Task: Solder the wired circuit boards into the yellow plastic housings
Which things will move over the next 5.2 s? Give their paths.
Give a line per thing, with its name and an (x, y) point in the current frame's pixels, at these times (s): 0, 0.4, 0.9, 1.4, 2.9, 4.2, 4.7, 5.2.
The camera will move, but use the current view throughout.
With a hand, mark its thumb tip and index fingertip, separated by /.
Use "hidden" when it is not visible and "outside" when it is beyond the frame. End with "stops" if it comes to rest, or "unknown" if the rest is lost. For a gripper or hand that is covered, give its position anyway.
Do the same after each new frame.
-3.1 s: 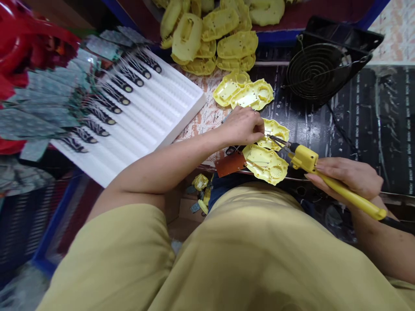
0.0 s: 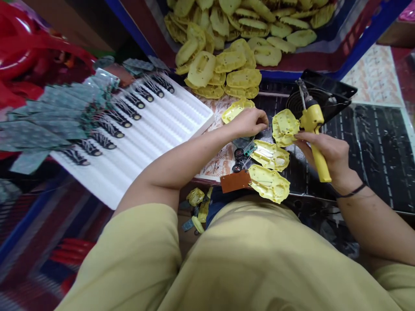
yellow soldering gun: (314, 131) (292, 136) (271, 125) (345, 154) (318, 155) (318, 144) (322, 143) (335, 140)
yellow plastic housing: (285, 127) (281, 131) (258, 132) (268, 132) stops
wired brown-green circuit board: (240, 141) (239, 133) (226, 135) (238, 147) (237, 149) (237, 148) stops
left hand: (261, 128)/(267, 128) (259, 125)/(256, 124) (243, 124)/(242, 124) (256, 132)/(261, 134) (255, 135)/(260, 136) (257, 131)/(261, 133) stops
right hand: (293, 142)/(291, 137) (286, 142)/(280, 141) (265, 139)/(259, 134) (329, 157)/(350, 132) (305, 161)/(316, 146) (308, 147)/(314, 139) (313, 143)/(324, 142) (342, 133)/(338, 142)

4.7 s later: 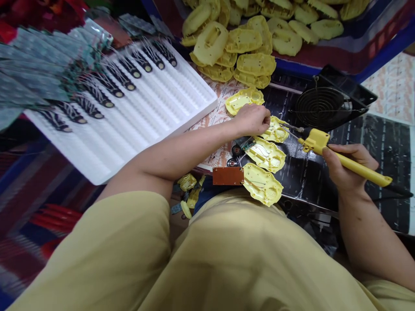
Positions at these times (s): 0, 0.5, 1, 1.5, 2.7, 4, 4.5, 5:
yellow soldering gun: (327, 149) (341, 149) (329, 148) (320, 150) (342, 168) (338, 190) (341, 185) (336, 176)
yellow plastic housing: (244, 100) (244, 100) (244, 100) (244, 100) (244, 100) (244, 100) (244, 100) (256, 141)
yellow plastic housing: (252, 79) (252, 79) (252, 79) (252, 79) (252, 79) (252, 79) (252, 79) (265, 119)
yellow plastic housing: (256, 64) (256, 64) (256, 64) (256, 64) (256, 64) (256, 64) (256, 64) (270, 104)
left hand: (261, 126)/(266, 126) (262, 124)/(266, 125) (262, 124)/(266, 126) (261, 125)/(266, 126) (260, 139)/(268, 117) (210, 201)/(216, 187) (253, 98)/(260, 82) (275, 117)/(270, 100)
right hand: (318, 148)/(328, 149) (351, 143)/(342, 151) (318, 148)/(329, 149) (308, 157)/(316, 154) (330, 167)/(345, 158) (340, 202)/(349, 188) (334, 185)/(341, 176) (328, 174)/(333, 169)

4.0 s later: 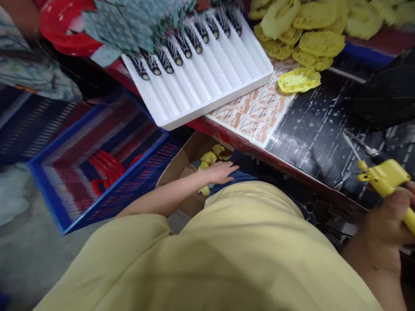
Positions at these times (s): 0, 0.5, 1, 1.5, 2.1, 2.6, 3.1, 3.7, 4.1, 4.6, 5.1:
yellow soldering gun: (392, 186) (396, 182) (389, 173) (400, 181) (315, 152) (357, 162) (348, 152) (343, 157) (343, 156) (352, 153) (383, 155)
yellow plastic housing: (299, 81) (299, 81) (300, 122) (289, 145) (286, 147) (299, 155) stops
yellow plastic housing: (313, 59) (313, 59) (312, 105) (301, 128) (299, 124) (307, 125) stops
yellow plastic housing: (322, 43) (322, 43) (326, 86) (318, 96) (306, 100) stops
wired brown-green circuit board: hidden hidden hidden hidden hidden hidden hidden hidden outside outside (326, 147)
left hand: (233, 177)/(239, 166) (304, 81)/(316, 66) (324, 103)/(321, 87) (316, 105)/(314, 103) (302, 127)/(307, 113) (298, 104)/(306, 91) outside (242, 3)/(242, 5) (247, 15)/(245, 14) outside/(263, 17) (341, 133)/(321, 147)
right hand: (394, 196)/(407, 187) (387, 181)/(397, 174) (378, 170)/(387, 166) (363, 178)/(374, 168) (292, 162)/(293, 158) (320, 163)/(326, 156) (327, 152)/(321, 149) (321, 155)/(319, 151) (323, 153)/(320, 150) (325, 151)/(326, 148) (331, 155)/(343, 158)

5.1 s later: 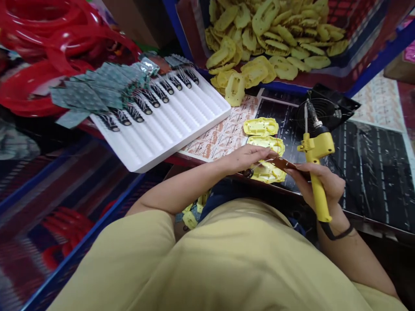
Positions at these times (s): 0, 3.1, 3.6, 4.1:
yellow soldering gun: (317, 162) (330, 206) (321, 200) (321, 201)
left hand: (282, 153)/(280, 162) (260, 165)/(259, 168) stops
right hand: (286, 168)/(293, 169) (313, 205)/(325, 192) (310, 199)/(313, 186) (308, 199)/(316, 204)

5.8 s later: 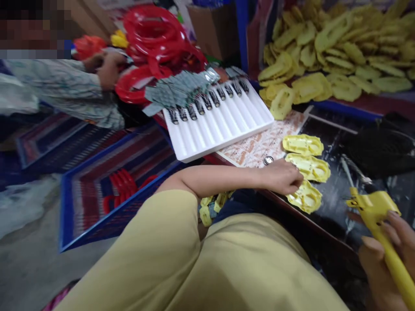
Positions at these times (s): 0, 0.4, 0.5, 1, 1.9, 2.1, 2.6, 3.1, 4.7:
yellow soldering gun: hidden (356, 190) (351, 181) (326, 168) (406, 265) (370, 251) (368, 244) (381, 248) (372, 239)
yellow plastic housing: (308, 168) (308, 168) (308, 168) (300, 166) (315, 180) stops
wired brown-green circuit board: hidden (232, 67) (231, 62) (254, 73) hidden hidden hidden hidden hidden
left hand: (292, 187)/(291, 190) (250, 100)/(256, 102) (235, 82)/(243, 79) (238, 45)/(249, 47) (301, 175)/(301, 176) stops

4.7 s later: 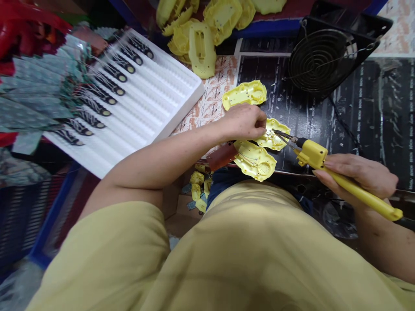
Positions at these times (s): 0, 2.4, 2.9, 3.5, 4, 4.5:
yellow soldering gun: (327, 167) (302, 137) (319, 102) (308, 135) (297, 132) (297, 122)
wired brown-green circuit board: hidden outside (269, 130) (256, 149) (249, 148) (246, 128)
left hand: (259, 131)/(261, 133) outside (254, 116)/(259, 116) (262, 135)/(257, 136) (250, 139)/(248, 135) (230, 87)/(228, 98)
right hand: (306, 168)/(321, 173) (288, 138)/(279, 131) (275, 139)/(280, 127) (272, 153)/(276, 156) (264, 151)/(268, 154) (266, 147)/(268, 140)

